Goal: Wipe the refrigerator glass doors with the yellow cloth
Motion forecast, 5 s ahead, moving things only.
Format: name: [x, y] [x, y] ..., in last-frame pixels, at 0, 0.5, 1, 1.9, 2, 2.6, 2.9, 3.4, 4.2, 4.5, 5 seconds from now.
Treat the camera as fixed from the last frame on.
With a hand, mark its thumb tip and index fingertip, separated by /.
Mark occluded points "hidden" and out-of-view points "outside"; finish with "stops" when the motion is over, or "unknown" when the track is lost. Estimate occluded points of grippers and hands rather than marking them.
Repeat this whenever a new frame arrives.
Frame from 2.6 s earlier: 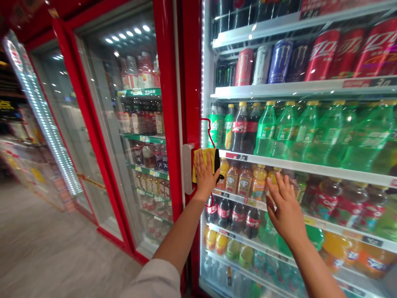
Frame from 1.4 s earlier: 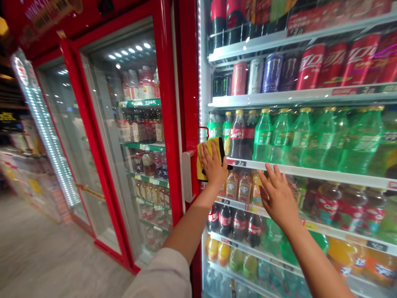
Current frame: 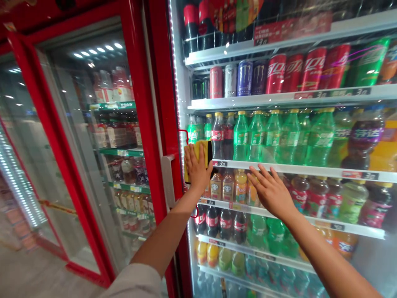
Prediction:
yellow cloth with black trim: [198, 161] [211, 159] [226, 167] [270, 162] [266, 175] [290, 171] [291, 148] [294, 163] [340, 146] [344, 177] [382, 163]
left hand: [209, 161]/[201, 146] [222, 161]/[219, 144] [237, 169]/[234, 153] [283, 168]/[287, 148] [278, 186]/[287, 168] [301, 182]/[311, 161] [306, 149]/[298, 128] [306, 168]/[308, 146] [356, 146]/[352, 122] [358, 191]/[381, 169] [395, 176]/outside
right hand: [259, 186]/[247, 176] [285, 186]/[270, 173] [299, 187]/[284, 175] [333, 190]/[315, 177] [335, 192]/[316, 180] [356, 198]/[336, 182] [376, 193]/[358, 175] outside/[380, 181] outside outside outside

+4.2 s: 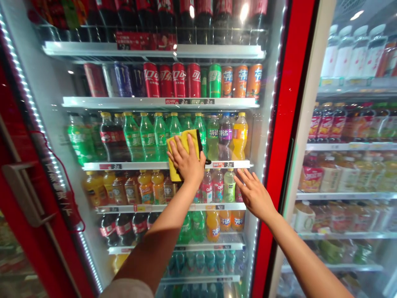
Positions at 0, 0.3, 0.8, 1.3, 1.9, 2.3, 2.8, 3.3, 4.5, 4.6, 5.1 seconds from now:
yellow cloth with black trim: [185, 154] [199, 178] [219, 164] [230, 157] [245, 161] [260, 156] [263, 153] [252, 143] [223, 148] [220, 141] [205, 148]
left hand: [200, 153]/[188, 135] [212, 187]/[217, 169] [230, 173]/[236, 153] [243, 164]/[249, 144] [255, 171]/[267, 154] [267, 168]/[283, 152] [271, 167]/[287, 153] [265, 156]/[276, 135] [236, 160]/[244, 138] [232, 152]/[240, 129] [219, 157]/[223, 135]
right hand: [245, 190]/[233, 176] [251, 191]/[238, 178] [265, 192]/[251, 177] [272, 190]/[259, 176] [281, 190]/[270, 169] [290, 188]/[287, 166] [302, 176]/[298, 157] [302, 172]/[298, 153] [263, 167]/[257, 146] [263, 168]/[257, 146] [247, 167]/[238, 145]

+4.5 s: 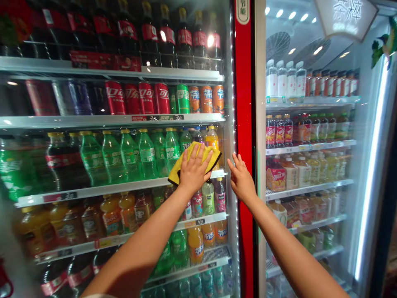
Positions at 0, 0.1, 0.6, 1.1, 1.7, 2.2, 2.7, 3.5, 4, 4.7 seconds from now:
yellow cloth with black trim: [195, 163] [191, 156] [176, 165] [150, 177] [131, 174] [121, 183] [102, 183] [20, 175] [19, 180] outside
left hand: [209, 173]/[213, 152] [204, 166]/[208, 144] [192, 173]/[193, 151] [167, 183]/[166, 162] [150, 181]/[148, 159] [141, 191]/[139, 169] [121, 190]/[118, 167] [54, 173]/[36, 148] [53, 180]/[38, 156] [37, 191]/[19, 167]
right hand: [234, 177]/[226, 158] [234, 177]/[225, 158] [219, 179]/[207, 159] [206, 178]/[200, 160] [174, 184]/[161, 169] [164, 186]/[151, 174] [148, 191]/[134, 178] [116, 197]/[103, 183] [108, 197]/[99, 185] [103, 203]/[88, 192]

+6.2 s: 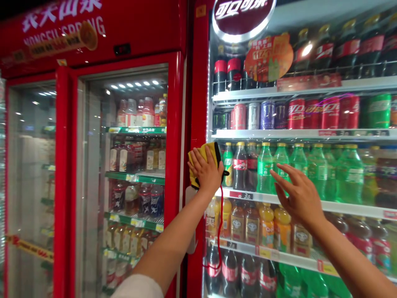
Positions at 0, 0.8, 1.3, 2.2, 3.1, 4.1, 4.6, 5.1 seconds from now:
yellow cloth with black trim: [205, 165] [232, 157] [234, 157] [257, 143] [283, 151] [339, 145] [372, 146] [387, 145]
left hand: [219, 162]/[205, 147] [244, 151]/[233, 135] [202, 154]/[204, 141] [226, 166]/[225, 147] [256, 173]/[260, 153] [296, 165]/[302, 142] [305, 165]/[315, 144] [320, 165]/[335, 146]
right hand: [277, 182]/[268, 172] [264, 169]/[253, 155] [218, 167]/[215, 154] [243, 149]/[239, 133] [271, 155]/[266, 141] [329, 149]/[319, 136] [362, 149]/[350, 133] [367, 149]/[364, 131]

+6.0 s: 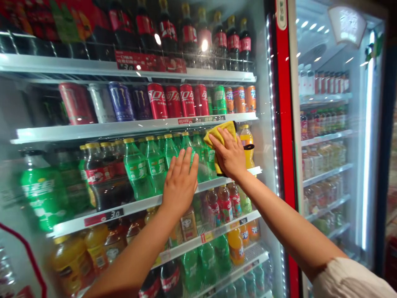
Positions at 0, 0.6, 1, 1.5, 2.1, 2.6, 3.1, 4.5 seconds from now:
yellow cloth with black trim: [223, 146] [233, 136] [238, 140] [258, 140] [275, 139] [286, 145] [287, 152] [261, 121]
left hand: [192, 176]/[200, 152] [199, 174]/[206, 153] [216, 168]/[222, 149] [228, 170]/[236, 151] [248, 167]/[258, 148] [255, 168]/[264, 151] [260, 170]/[268, 153] [237, 156]/[236, 135]
right hand: [217, 151]/[208, 137] [227, 139]/[222, 123] [234, 146]/[227, 131] [251, 147]/[248, 129] [273, 145]/[264, 134] [283, 147]/[275, 134] [285, 153]/[276, 142] [252, 127]/[244, 117]

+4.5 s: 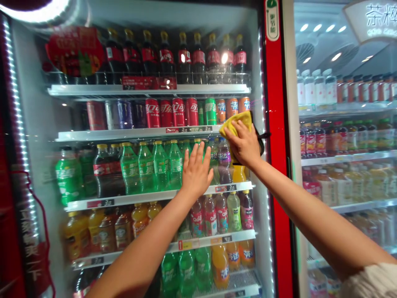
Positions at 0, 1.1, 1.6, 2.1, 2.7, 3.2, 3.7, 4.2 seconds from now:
yellow cloth with black trim: [241, 136] [201, 155] [191, 162] [174, 158] [155, 158] [143, 157] [122, 159] [87, 164]
left hand: [211, 169]/[210, 149] [177, 177]/[172, 155] [166, 183]/[161, 161] [145, 181]/[137, 158] [106, 189]/[100, 165] [88, 194]/[82, 168] [70, 199]/[69, 174] [53, 204]/[49, 178]
right hand: [232, 141]/[224, 131] [190, 163]/[181, 159] [180, 172]/[167, 167] [163, 166]/[147, 160] [144, 167]/[129, 163] [134, 166]/[120, 164] [114, 167]/[100, 165] [77, 173]/[60, 171]

